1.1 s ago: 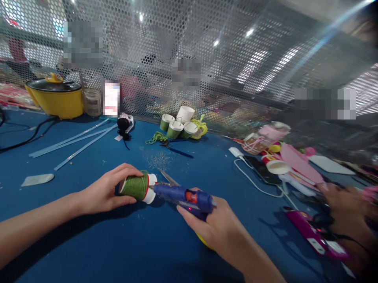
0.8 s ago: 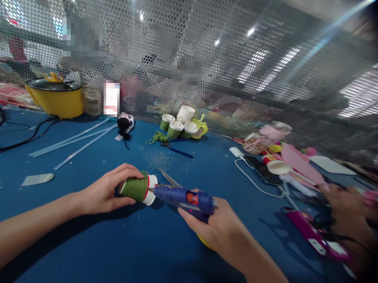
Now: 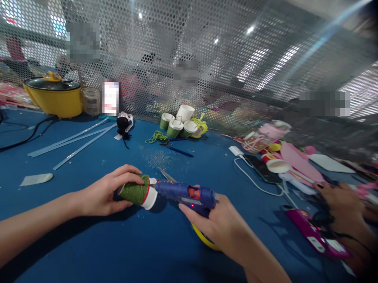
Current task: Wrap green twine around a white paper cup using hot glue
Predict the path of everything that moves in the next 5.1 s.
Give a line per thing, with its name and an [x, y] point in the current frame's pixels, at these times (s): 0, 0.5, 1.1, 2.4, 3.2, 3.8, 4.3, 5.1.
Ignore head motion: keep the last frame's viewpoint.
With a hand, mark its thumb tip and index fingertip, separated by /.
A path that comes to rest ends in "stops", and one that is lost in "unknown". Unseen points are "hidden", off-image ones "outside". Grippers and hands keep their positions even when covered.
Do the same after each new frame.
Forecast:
white paper cup wrapped in green twine: [139, 192] [139, 193] [140, 194] [138, 186] [141, 192] [137, 182] [140, 184] [145, 206]
blue hot glue gun: [188, 196] [190, 195] [186, 191] [185, 202] [188, 193] [200, 162] [187, 166] [191, 170]
left hand: [130, 198]/[144, 184] [129, 200]/[144, 188] [129, 200]/[144, 190] [134, 195]/[140, 175] [132, 200]/[144, 189] [134, 190]/[140, 173] [133, 193]/[143, 181] [135, 215]/[150, 200]
right hand: [183, 203]/[180, 204] [182, 201]/[184, 206] [181, 200]/[182, 203] [183, 208]/[180, 205] [181, 200]/[183, 204] [194, 169]/[197, 173] [188, 164]/[191, 170] [151, 185]/[155, 189]

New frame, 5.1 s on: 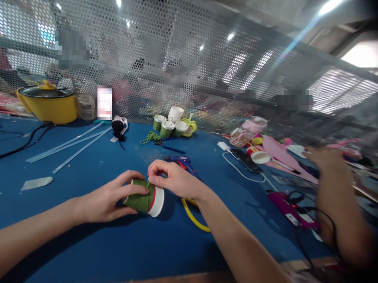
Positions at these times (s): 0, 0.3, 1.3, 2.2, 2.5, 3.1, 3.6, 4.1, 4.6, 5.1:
white paper cup wrapped in green twine: [144, 197] [143, 197] [145, 202] [146, 204] [148, 203] [143, 185] [143, 185] [144, 192] [145, 196] [146, 201]
left hand: [135, 207]/[148, 192] [138, 209]/[147, 183] [137, 216]/[149, 188] [136, 214]/[151, 197] [134, 207]/[150, 206] [134, 195]/[145, 176] [138, 194]/[144, 175] [137, 199]/[146, 179] [138, 205]/[149, 185] [138, 211]/[154, 188]
right hand: [148, 179]/[152, 181] [156, 169]/[156, 170] [153, 176]/[148, 176] [151, 181]/[147, 181] [150, 180]/[146, 179] [153, 178]/[156, 183] [155, 168]/[155, 165] [151, 175]/[148, 175] [152, 181]/[150, 176] [145, 173]/[142, 167]

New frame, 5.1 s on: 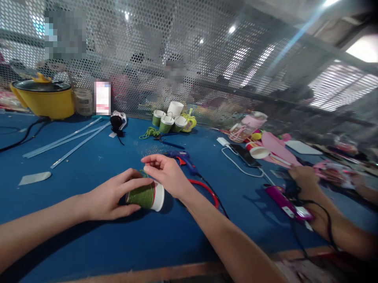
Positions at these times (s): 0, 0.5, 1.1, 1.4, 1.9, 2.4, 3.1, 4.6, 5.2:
white paper cup wrapped in green twine: [145, 195] [143, 190] [140, 180] [138, 175] [136, 173] [136, 173] [136, 172] [135, 171] [138, 177]
blue hot glue gun: [182, 157] [182, 157] [186, 149] [181, 156] [177, 167] [175, 170] [173, 172] [173, 177] [174, 173]
left hand: [137, 204]/[153, 182] [136, 199]/[149, 179] [131, 187]/[143, 171] [131, 182]/[141, 166] [132, 179]/[140, 164] unknown
right hand: [144, 167]/[141, 162] [187, 152]/[185, 153] [186, 162]/[185, 160] [173, 173]/[171, 168] [167, 177]/[170, 182] [166, 178]/[165, 180] [167, 180]/[165, 178] [170, 183]/[172, 186] [169, 180]/[167, 180]

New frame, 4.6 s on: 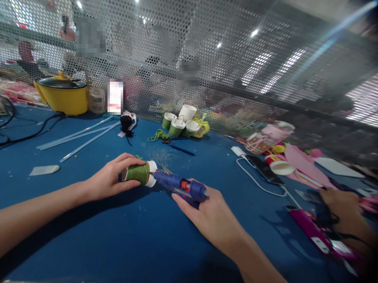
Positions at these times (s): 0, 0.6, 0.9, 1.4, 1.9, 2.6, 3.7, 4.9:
white paper cup wrapped in green twine: [140, 174] [143, 180] [142, 180] [141, 178] [140, 174] [139, 173] [144, 181] [147, 191]
blue hot glue gun: [182, 187] [183, 182] [184, 182] [185, 184] [184, 186] [183, 187] [185, 178] [191, 165]
left hand: [138, 181]/[145, 165] [137, 189]/[148, 175] [136, 189]/[148, 177] [137, 186]/[147, 170] [139, 181]/[145, 164] [139, 177]/[143, 163] [137, 191]/[148, 177] [139, 201]/[152, 187]
right hand: [177, 192]/[179, 196] [176, 188]/[174, 188] [176, 189]/[174, 190] [176, 190]/[175, 191] [176, 192]/[173, 190] [176, 193]/[173, 191] [175, 186]/[177, 191] [147, 169]/[150, 174]

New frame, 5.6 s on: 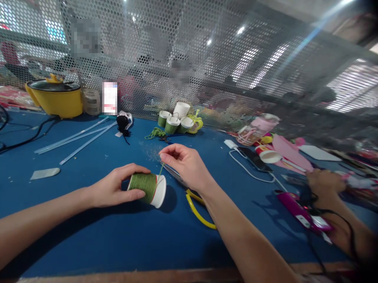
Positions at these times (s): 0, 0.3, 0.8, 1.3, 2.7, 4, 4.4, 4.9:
white paper cup wrapped in green twine: [147, 189] [147, 193] [149, 194] [149, 193] [147, 179] [148, 188] [148, 187] [147, 184]
left hand: [143, 192]/[150, 174] [144, 194]/[151, 177] [142, 204]/[153, 179] [142, 206]/[154, 182] [145, 190]/[147, 165] [146, 198]/[153, 176] [146, 198]/[152, 176] [145, 194]/[150, 172]
right hand: [159, 155]/[160, 155] [160, 154]/[162, 156] [155, 160]/[157, 163] [153, 165]/[155, 168] [155, 163]/[158, 168] [151, 168]/[156, 173] [152, 166]/[156, 171] [154, 166]/[154, 168]

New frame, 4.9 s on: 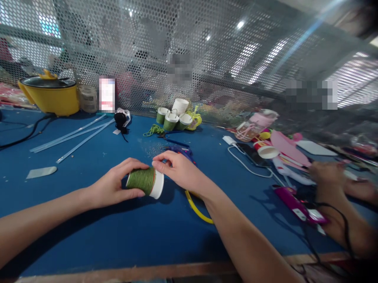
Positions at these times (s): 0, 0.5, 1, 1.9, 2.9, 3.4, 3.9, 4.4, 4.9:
white paper cup wrapped in green twine: [145, 182] [146, 187] [147, 192] [141, 173] [138, 169] [138, 169] [139, 171] stops
blue hot glue gun: [185, 153] [185, 153] [185, 153] [185, 144] [181, 170] [180, 173] [182, 171] [182, 168] [183, 171]
left hand: [144, 191]/[149, 169] [144, 196]/[150, 173] [144, 202]/[153, 175] [139, 180]/[143, 161] [138, 176]/[137, 158] [139, 177]/[138, 157] [138, 179]/[140, 159] [136, 183]/[143, 163] [136, 181]/[142, 162]
right hand: [153, 163]/[153, 165] [154, 160]/[159, 164] [134, 163]/[140, 165] [190, 156]/[189, 151] [173, 180]/[174, 181] [174, 182]/[172, 179] [174, 181]/[177, 182] [174, 177]/[176, 180] [176, 180]/[178, 184]

